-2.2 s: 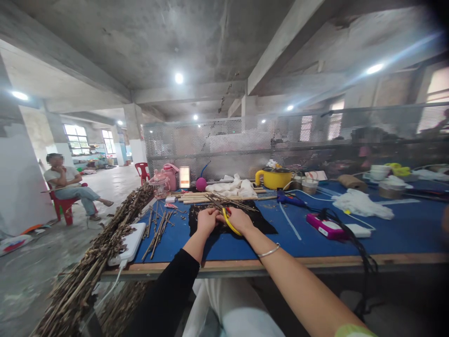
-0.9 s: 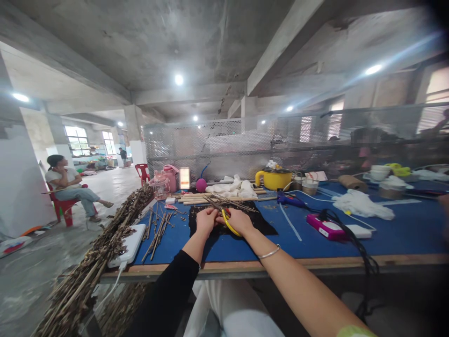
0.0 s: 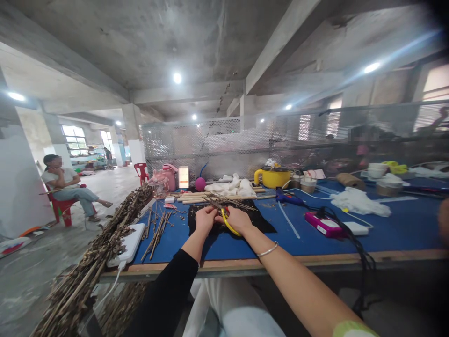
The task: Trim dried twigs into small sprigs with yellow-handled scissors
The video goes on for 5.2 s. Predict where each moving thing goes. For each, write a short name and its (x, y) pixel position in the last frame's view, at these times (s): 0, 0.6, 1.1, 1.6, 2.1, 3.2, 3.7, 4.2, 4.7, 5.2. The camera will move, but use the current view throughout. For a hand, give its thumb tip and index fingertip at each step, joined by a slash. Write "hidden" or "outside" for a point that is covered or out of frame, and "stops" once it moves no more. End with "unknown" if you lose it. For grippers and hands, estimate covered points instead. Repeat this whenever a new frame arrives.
yellow-handled scissors: (227, 222) (226, 222) (226, 221) (226, 221) (225, 221) (226, 222) (227, 220) (243, 204) (233, 214) (228, 219)
small bunch of dried twigs: (216, 204) (216, 204) (216, 204) (215, 204) (215, 204) (215, 204) (216, 202) (226, 198) (224, 195) (217, 201)
left hand: (217, 210)/(218, 208) (217, 210)/(218, 207) (217, 209)/(218, 208) (215, 209)/(217, 209) (216, 209)/(218, 209) (215, 209)/(219, 207) (213, 207)/(213, 203) (221, 209)/(223, 216) (214, 202)/(215, 205) (218, 206)/(218, 204)
right hand: (217, 218)/(227, 213) (217, 220)/(226, 213) (217, 217)/(227, 214) (217, 220)/(226, 212) (217, 220)/(226, 212) (216, 220)/(225, 213) (217, 216)/(226, 210) (237, 196)/(238, 202) (223, 209)/(229, 207) (217, 217)/(224, 210)

